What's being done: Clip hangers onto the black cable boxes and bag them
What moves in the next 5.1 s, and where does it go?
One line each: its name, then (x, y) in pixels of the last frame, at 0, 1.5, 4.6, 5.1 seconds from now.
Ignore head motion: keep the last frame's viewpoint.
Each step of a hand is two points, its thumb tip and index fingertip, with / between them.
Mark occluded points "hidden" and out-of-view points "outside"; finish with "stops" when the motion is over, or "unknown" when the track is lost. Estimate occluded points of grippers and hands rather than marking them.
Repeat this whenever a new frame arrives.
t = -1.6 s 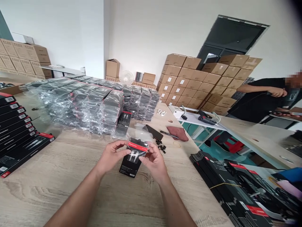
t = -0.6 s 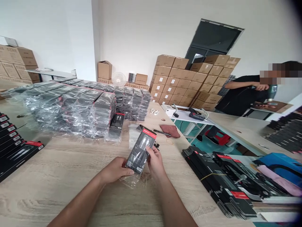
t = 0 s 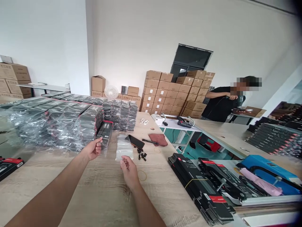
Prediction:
left hand: (104, 137)/(101, 142) (75, 154)/(93, 153) unknown
right hand: (121, 161)/(121, 158) (110, 168)/(113, 152) (157, 191)/(154, 192) (130, 156)/(128, 155)

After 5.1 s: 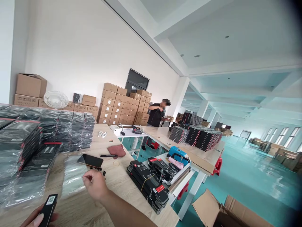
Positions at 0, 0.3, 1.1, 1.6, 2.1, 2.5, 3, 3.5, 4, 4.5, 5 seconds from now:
clear plastic bag: hidden hidden (73, 172) (74, 176) (57, 216) (54, 216) (53, 215) (55, 213) (61, 210) (57, 209) (61, 203)
right hand: (85, 179)/(81, 178) (78, 176)/(75, 174) (75, 170)/(76, 174) (90, 172)/(90, 178) (62, 199)/(62, 205) (58, 212)/(61, 205) (61, 204)/(60, 208) (65, 197)/(65, 200) (68, 198)/(65, 194) (63, 197)/(59, 197) (68, 198)/(65, 193)

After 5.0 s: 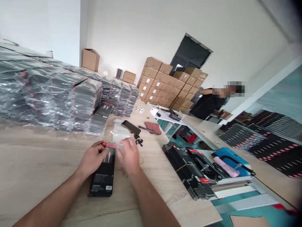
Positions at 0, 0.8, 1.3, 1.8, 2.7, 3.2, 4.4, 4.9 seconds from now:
black cable box with red stripe: (103, 171) (106, 173) (101, 179) (100, 176) (111, 168) (108, 168) (113, 155) (115, 155)
clear plastic bag: (115, 150) (123, 142) (123, 158) (120, 156) (123, 150) (124, 146) (119, 130) (117, 151)
left hand: (107, 150)/(105, 157) (108, 152)/(108, 143) (110, 160)/(111, 148) (112, 156)/(112, 146) (109, 155)/(112, 148) (109, 151)/(111, 144) (105, 146)/(105, 138) unknown
right hand: (119, 149)/(117, 145) (127, 144)/(125, 144) (120, 145)/(118, 149) (120, 146)/(116, 146) (124, 148)/(123, 149) (126, 150)/(123, 150) (120, 150)/(122, 140) (117, 161)/(114, 152)

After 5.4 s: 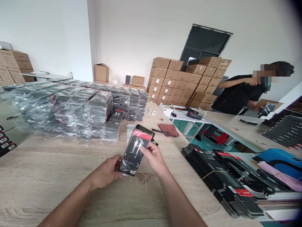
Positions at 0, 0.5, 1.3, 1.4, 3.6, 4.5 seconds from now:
black cable box with red stripe: (135, 151) (140, 142) (116, 115) stops
clear plastic bag: (134, 153) (136, 148) (115, 117) stops
left hand: (125, 175)/(129, 163) (131, 153)/(131, 158) (73, 137)/(70, 139) (1, 122)/outside (127, 161)/(129, 149) (128, 162)/(128, 147)
right hand: (141, 148)/(140, 143) (152, 139)/(148, 140) (137, 149)/(134, 150) (134, 151)/(132, 151) (144, 134)/(140, 128) (135, 138)/(136, 138)

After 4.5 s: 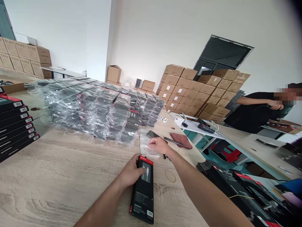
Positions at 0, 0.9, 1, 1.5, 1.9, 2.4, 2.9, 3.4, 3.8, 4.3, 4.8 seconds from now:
clear plastic bag: (147, 144) (147, 144) (147, 144) (148, 144) (148, 145) (150, 146) (148, 165) (145, 168) (144, 169) (145, 166) (150, 162)
left hand: (146, 171)/(145, 155) (144, 169)/(147, 165) (144, 169)/(147, 165) (144, 169)/(147, 166) (144, 169)/(148, 166) (146, 169)/(148, 167) (148, 163)/(147, 166) (147, 163)/(142, 168) (146, 164)/(144, 166) (143, 164)/(143, 165) (142, 163)/(143, 166)
right hand: (149, 145)/(150, 146) (149, 148)/(150, 147) (150, 148)/(150, 149) (152, 143)/(151, 145) (148, 151)/(150, 153) (153, 139)/(154, 142) (148, 160)/(148, 163) (149, 167)/(150, 170) (148, 168)/(147, 169) (152, 164)/(151, 160) (157, 161)/(156, 157)

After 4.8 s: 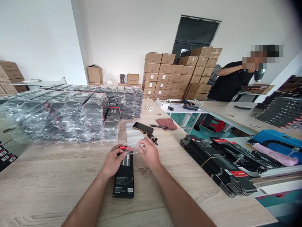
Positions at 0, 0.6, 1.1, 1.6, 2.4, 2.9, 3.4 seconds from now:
black cable box with red stripe: (125, 173) (125, 173) (124, 174) (124, 184) (120, 182) (124, 177) (124, 172)
clear plastic bag: (134, 149) (131, 153) (128, 153) (136, 145) (142, 159) (140, 153) (136, 145)
left hand: (126, 152)/(127, 155) (126, 152)/(126, 156) (123, 149)/(126, 153) (128, 163)/(129, 150) (126, 161)/(128, 149) (128, 159)/(125, 145) (129, 154)/(129, 147)
right hand: (139, 147)/(138, 144) (135, 148)/(134, 149) (132, 150)/(129, 151) (140, 142)/(140, 144) (135, 152)/(133, 150) (138, 146)/(134, 145) (140, 146)/(137, 145)

